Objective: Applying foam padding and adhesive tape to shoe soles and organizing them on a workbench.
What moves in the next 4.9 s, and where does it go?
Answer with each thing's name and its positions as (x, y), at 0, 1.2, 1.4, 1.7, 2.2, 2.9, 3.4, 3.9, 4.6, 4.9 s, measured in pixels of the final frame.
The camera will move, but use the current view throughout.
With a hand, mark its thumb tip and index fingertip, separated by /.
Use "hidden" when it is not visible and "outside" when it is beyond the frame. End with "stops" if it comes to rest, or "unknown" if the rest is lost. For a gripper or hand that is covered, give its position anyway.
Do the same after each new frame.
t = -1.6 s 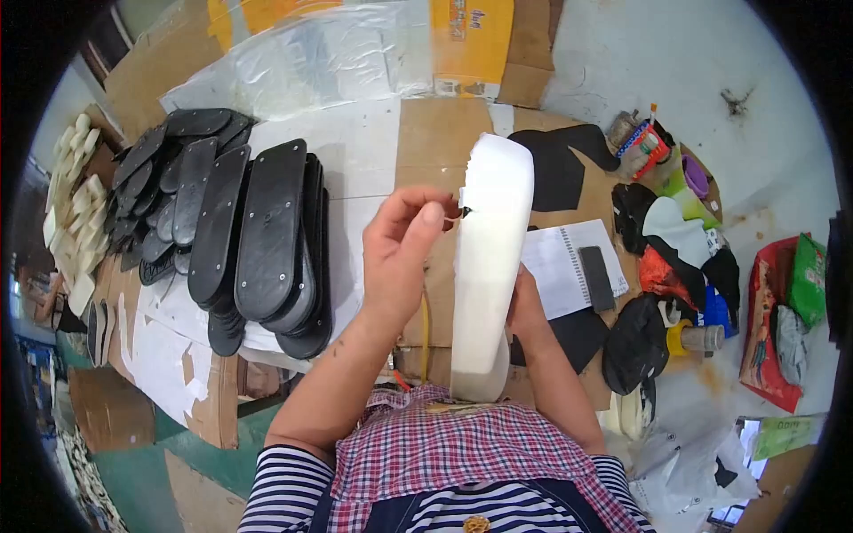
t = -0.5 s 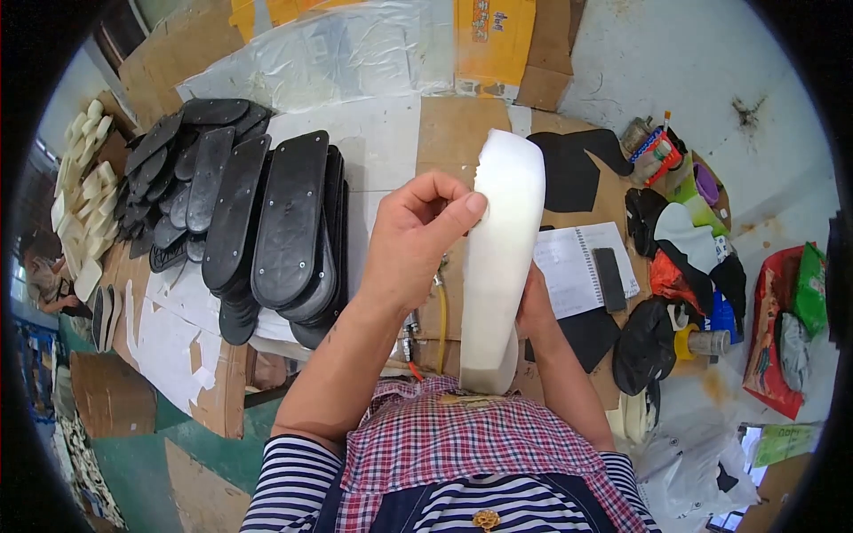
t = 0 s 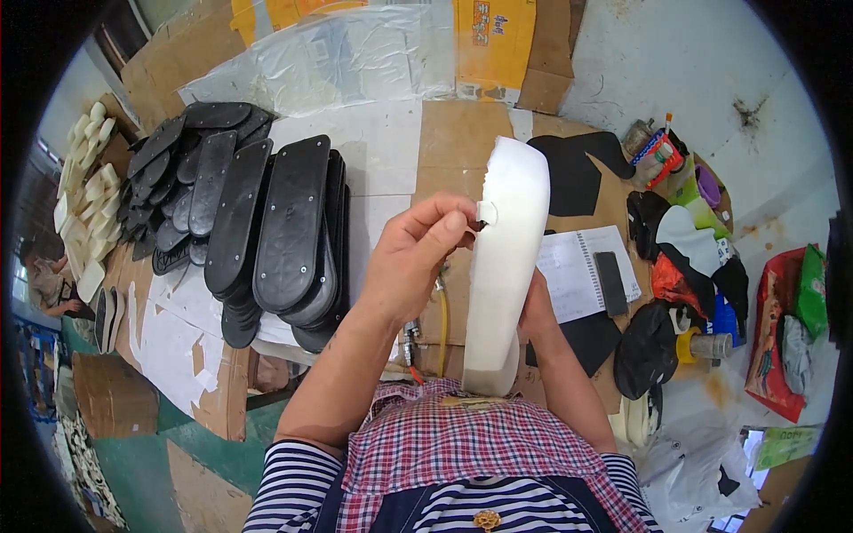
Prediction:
white foam-padded sole: (507, 264) (397, 283) (383, 266) (382, 269) (376, 270) (374, 273) (387, 257) (424, 244) (501, 251) (521, 255)
small white foam scrap: (486, 212) hidden hidden (468, 178) (470, 180) (480, 170) (484, 158) (500, 175) (540, 167) (546, 168)
left hand: (470, 221)/(473, 216) (351, 282)/(346, 271) (346, 285)/(337, 271) (351, 294)/(345, 284) (347, 296)/(342, 290) (345, 301)/(340, 296) (361, 285)/(351, 278) (420, 250)/(394, 236) (527, 278)/(485, 234) (545, 285)/(505, 237)
right hand: (520, 260)/(499, 255) (432, 264)/(437, 261) (469, 213)/(471, 211) (470, 180)/(469, 176) (473, 181)/(473, 180) (477, 174)/(477, 174) (489, 160)/(488, 156) (504, 180)/(501, 166) (550, 176)/(547, 166) (562, 175)/(554, 169)

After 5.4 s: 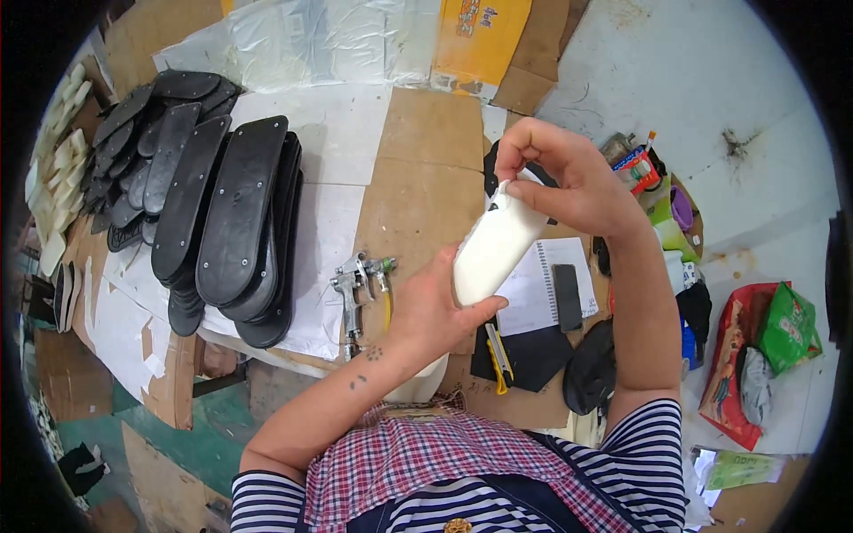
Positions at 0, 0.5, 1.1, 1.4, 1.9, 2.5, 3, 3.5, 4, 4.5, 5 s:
white foam-padded sole: (477, 273) (474, 283) (471, 286) (470, 288) (469, 288) (471, 289) (460, 286) (456, 285) (449, 291) (439, 287) (443, 294)
small white foam scrap: (504, 187) hidden hidden hidden hidden hidden hidden hidden (471, 208) (442, 206) (447, 209)
left hand: (497, 306)/(463, 246) (498, 308)/(462, 246) (497, 306)/(462, 249) (499, 306)/(463, 250) (498, 307)/(462, 250) (498, 308)/(464, 252) (489, 305)/(452, 252) (485, 305)/(447, 253) (471, 241)/(459, 207) (444, 231)/(442, 205) (451, 237)/(445, 209)
right hand: (514, 188)/(512, 178) (499, 210)/(493, 213) (500, 208)/(492, 216) (501, 204)/(495, 214) (509, 220)/(495, 216) (505, 223)/(496, 212) (509, 218)/(496, 210) (490, 210)/(482, 177) (498, 209)/(488, 168) (474, 216)/(462, 198) (480, 232)/(470, 219)

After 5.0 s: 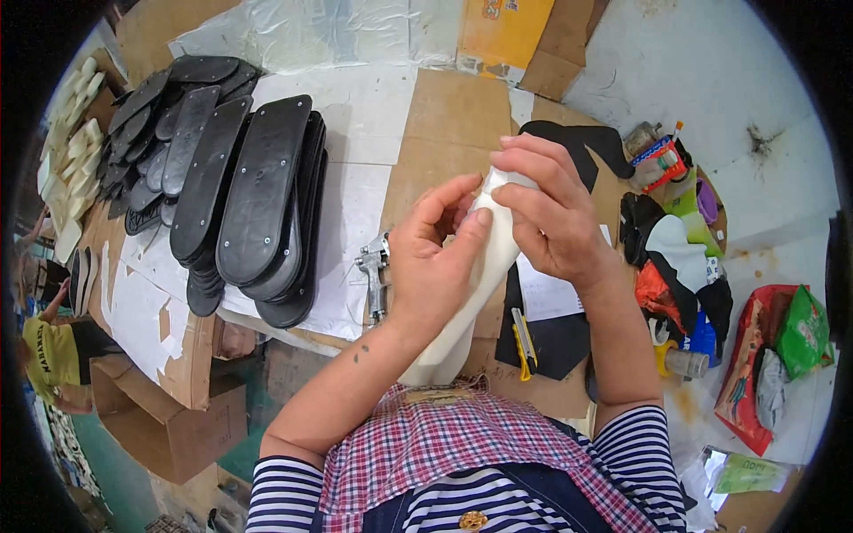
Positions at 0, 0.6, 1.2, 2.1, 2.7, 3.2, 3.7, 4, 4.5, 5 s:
white foam-padded sole: (477, 273) (475, 269) (470, 270) (467, 272) (456, 261) (449, 261) (443, 259) (441, 260) (384, 261) (354, 267)
small white foam scrap: (482, 185) (488, 188) (464, 176) (479, 185) (451, 182) hidden hidden hidden hidden hidden
left hand: (486, 214)/(480, 186) (484, 196)/(486, 183) (469, 189)/(482, 188) (471, 180)/(480, 184) (441, 175)/(451, 177) (417, 177)/(431, 182) (415, 202)/(413, 179) (404, 204)/(396, 182) (274, 215)/(280, 197) (225, 252)/(233, 245)
right hand: (515, 210)/(507, 196) (517, 202)/(507, 192) (518, 203)/(514, 182) (508, 210)/(500, 194) (482, 203)/(486, 189) (461, 217)/(450, 192) (450, 208)/(441, 187) (436, 205)/(430, 187) (305, 212)/(272, 181) (273, 244)/(262, 203)

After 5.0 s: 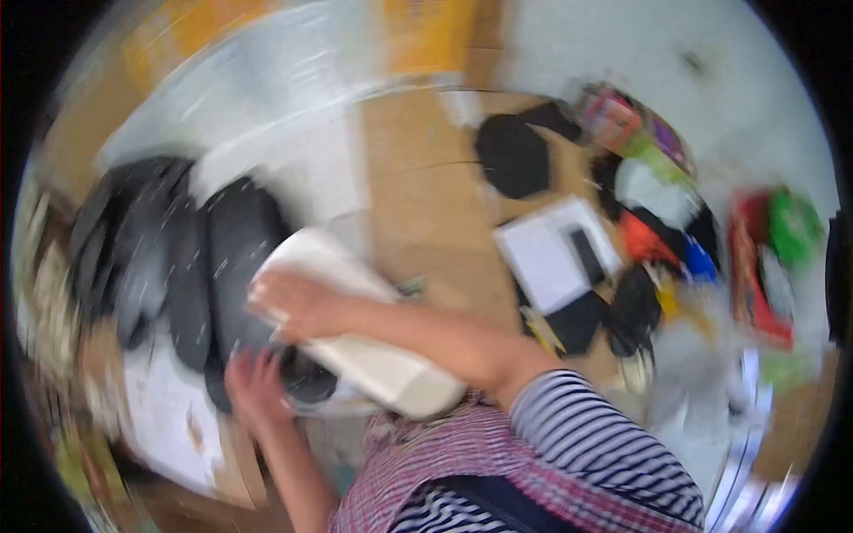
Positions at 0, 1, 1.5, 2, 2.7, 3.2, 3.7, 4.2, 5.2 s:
roll of masking tape: (660, 277) (679, 260) (613, 256) (367, 394) (312, 471) (300, 427) (330, 396) (323, 413) (365, 394)
left hand: (236, 360)/(239, 348) (393, 251)/(383, 237) (465, 256)/(482, 251) (302, 380)/(338, 332) (274, 399)/(291, 394) (345, 405)/(312, 383) (325, 415)/(317, 412) (353, 415)/(332, 402) (374, 390)/(358, 398)
right hand: (281, 337)/(254, 301) (673, 271)/(671, 266) (605, 271)/(591, 260) (437, 343)/(420, 325) (384, 432)/(371, 429) (379, 400)/(378, 393) (386, 362)/(386, 362) (391, 408)/(396, 400) (397, 406)/(410, 398)

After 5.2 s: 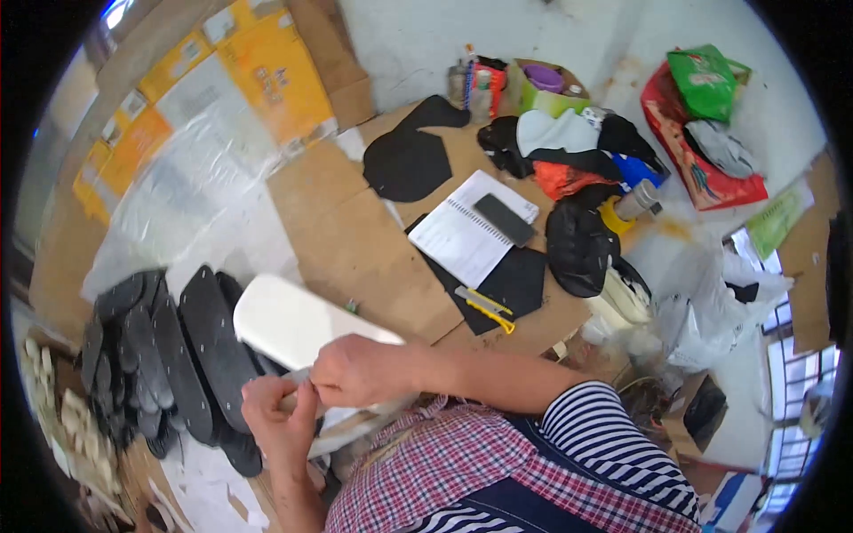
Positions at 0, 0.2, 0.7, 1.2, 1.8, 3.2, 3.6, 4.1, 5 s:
white foam-padded sole: (320, 340) (320, 340) (320, 340) (320, 340) (320, 340) (351, 335) (366, 321) (362, 324) (359, 316)
roll of masking tape: (296, 389) (315, 345) (524, 173) (536, 188) stops
torn strip of masking tape: hidden (346, 333) (584, 276) (532, 228) (361, 298) (311, 232) (277, 251) (277, 254) (279, 240)
small white foam scrap: hidden hidden hidden hidden hidden hidden (241, 338) (251, 326) (278, 295)
left hand: (304, 385)/(293, 394) (323, 325)/(314, 337) (526, 187)/(525, 180) (521, 230)/(517, 225) (353, 320)/(340, 311) (325, 330)/(318, 340) (249, 346)/(246, 344) (244, 339)/(241, 342) (282, 297)/(271, 291)
right hand: (323, 393)/(338, 386) (369, 337)/(373, 341) (581, 276)/(574, 274) (532, 236)/(524, 234) (368, 297)/(362, 292) (308, 238)/(306, 240) (275, 256)/(275, 261) (278, 257)/(278, 261) (279, 240)/(277, 246)

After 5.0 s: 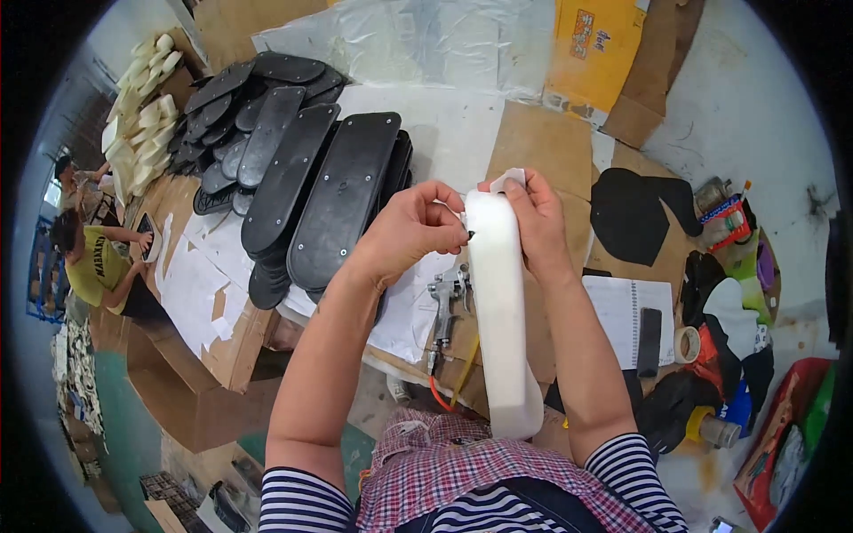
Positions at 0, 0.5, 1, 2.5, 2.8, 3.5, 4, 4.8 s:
torn strip of masking tape: (508, 180) (511, 181) (499, 182) (490, 182) (499, 184) (492, 210) stops
left hand: (466, 236)/(461, 219) (455, 241)/(450, 237) (463, 243)/(456, 239) (460, 232)/(451, 235) (471, 226)/(464, 231) (483, 218)/(475, 222) (482, 219)/(478, 222) (478, 213)/(478, 221)
right hand: (509, 181)/(500, 182) (512, 182)/(501, 183) (500, 184)/(493, 187) (492, 183)/(485, 184) (502, 190)/(496, 185) (488, 220)/(488, 208) (494, 220)/(493, 209) (503, 208)/(494, 213)

